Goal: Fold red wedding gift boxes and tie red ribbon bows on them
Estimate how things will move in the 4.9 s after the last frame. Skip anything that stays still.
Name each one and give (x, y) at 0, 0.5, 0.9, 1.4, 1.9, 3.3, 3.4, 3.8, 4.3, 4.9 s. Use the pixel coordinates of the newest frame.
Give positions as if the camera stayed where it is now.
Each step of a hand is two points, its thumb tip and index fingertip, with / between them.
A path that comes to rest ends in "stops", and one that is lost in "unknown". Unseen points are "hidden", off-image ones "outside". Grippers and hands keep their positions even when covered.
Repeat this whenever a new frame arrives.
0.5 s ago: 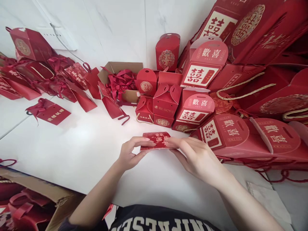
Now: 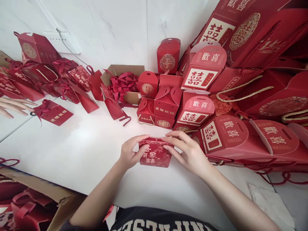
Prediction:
red floral gift box with gold characters: (155, 153) (158, 145) (147, 145) (150, 151) (150, 150) (143, 145) stops
thin dark red strap: (126, 120) (126, 120) (126, 120) (125, 122) (132, 124) (133, 118) stops
left hand: (145, 145)/(148, 138) (165, 157)/(157, 132) (140, 138)/(141, 137) (127, 126)/(124, 123) (129, 127)/(129, 126) (121, 111)/(120, 107) (119, 112)/(119, 107) (118, 113)/(117, 113) (119, 106)/(122, 103) (119, 107)/(121, 106)
right hand: (168, 147)/(163, 140) (166, 143)/(165, 141) (157, 153)/(153, 145) (163, 148)/(158, 148) (162, 148)/(157, 149) (166, 143)/(158, 150) (165, 143)/(158, 150) (163, 143)/(157, 149) stops

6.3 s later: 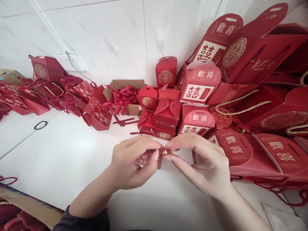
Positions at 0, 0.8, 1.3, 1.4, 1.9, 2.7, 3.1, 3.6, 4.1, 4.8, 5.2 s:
red floral gift box with gold characters: (148, 158) (148, 158) (148, 158) (148, 158) (148, 158) (148, 158) (148, 155) (154, 154) (153, 152) (155, 156) (155, 157)
red handle strap with gold stud: (165, 152) (171, 181) (163, 179) (163, 168) (170, 159) (163, 134) (220, 162) (174, 183) (174, 167) (177, 164) (175, 163)
left hand: (154, 153)/(162, 154) (169, 179)/(170, 179) (174, 189)/(168, 175) (171, 178)/(170, 164) (166, 161)/(175, 156) (161, 152)/(166, 152) (139, 152)/(147, 143) (150, 136)/(161, 130) (150, 142)/(154, 145) (152, 144)/(151, 152) (152, 144)/(153, 150)
right hand: (168, 158)/(170, 152) (184, 181)/(176, 186) (173, 184)/(175, 185) (174, 174)/(176, 177) (178, 164)/(175, 164) (169, 154)/(171, 151) (173, 146)/(174, 142) (167, 160)/(158, 163) (170, 150)/(161, 150) (163, 148)/(161, 147) (163, 145)/(161, 145)

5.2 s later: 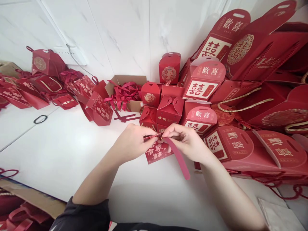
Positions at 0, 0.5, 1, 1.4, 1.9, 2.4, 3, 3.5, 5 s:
red floral gift box with gold characters: (158, 150) (150, 150) (161, 168) (159, 189) (163, 183) (167, 169) (165, 173) (163, 168) (161, 163)
red handle strap with gold stud: (178, 156) (178, 152) (169, 143) (165, 146) (170, 148) (170, 169) (175, 168) (174, 160) (173, 152)
left hand: (155, 138)/(155, 144) (159, 138)/(160, 139) (162, 155)/(159, 155) (156, 162)/(151, 153) (161, 161)/(158, 153) (161, 163)/(161, 164) (162, 168)/(166, 171) (162, 163)/(164, 164) (162, 157)/(162, 158)
right hand: (166, 139)/(164, 139) (163, 138)/(167, 137) (178, 139)/(170, 130) (173, 144)/(169, 143) (173, 149)/(173, 150) (171, 160)/(166, 160) (169, 162)/(167, 161) (172, 161)/(166, 155) (169, 152)/(166, 153)

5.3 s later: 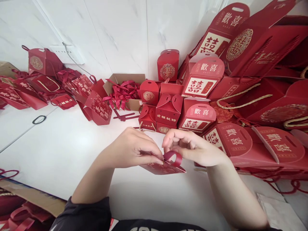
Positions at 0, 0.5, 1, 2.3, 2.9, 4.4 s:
red floral gift box with gold characters: (163, 166) (160, 167) (169, 137) (162, 145) (161, 140) (161, 141)
red handle strap with gold stud: (173, 158) (170, 162) (166, 124) (160, 127) (158, 121) (160, 123)
left hand: (162, 161)/(161, 162) (162, 158)/(158, 153) (163, 137)/(169, 132) (158, 136)/(156, 141) (156, 129)/(155, 133) (157, 131)/(158, 133)
right hand: (170, 151)/(166, 151) (166, 158)/(165, 158) (174, 130)/(173, 132) (161, 130)/(159, 128) (164, 131)/(164, 126) (165, 132)/(165, 128)

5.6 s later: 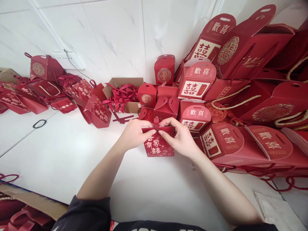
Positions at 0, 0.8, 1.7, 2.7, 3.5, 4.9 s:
red floral gift box with gold characters: (159, 144) (162, 148) (160, 145) (159, 146) (144, 124) hidden
red handle strap with gold stud: (156, 123) (158, 126) (161, 130) (159, 132) (124, 102) hidden
left hand: (154, 131)/(151, 136) (157, 134)/(155, 138) (161, 138)/(157, 137) (159, 139)/(151, 140) (129, 114)/(127, 116) unknown
right hand: (162, 131)/(161, 127) (163, 133)/(166, 132) (169, 132)/(165, 134) (164, 138)/(163, 139) (171, 129)/(169, 123) (174, 126)/(171, 126)

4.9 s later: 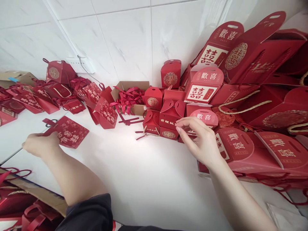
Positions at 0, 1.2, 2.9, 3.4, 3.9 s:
right hand: (181, 129)/(178, 129) (179, 129)/(176, 129) (176, 133)/(171, 134) stops

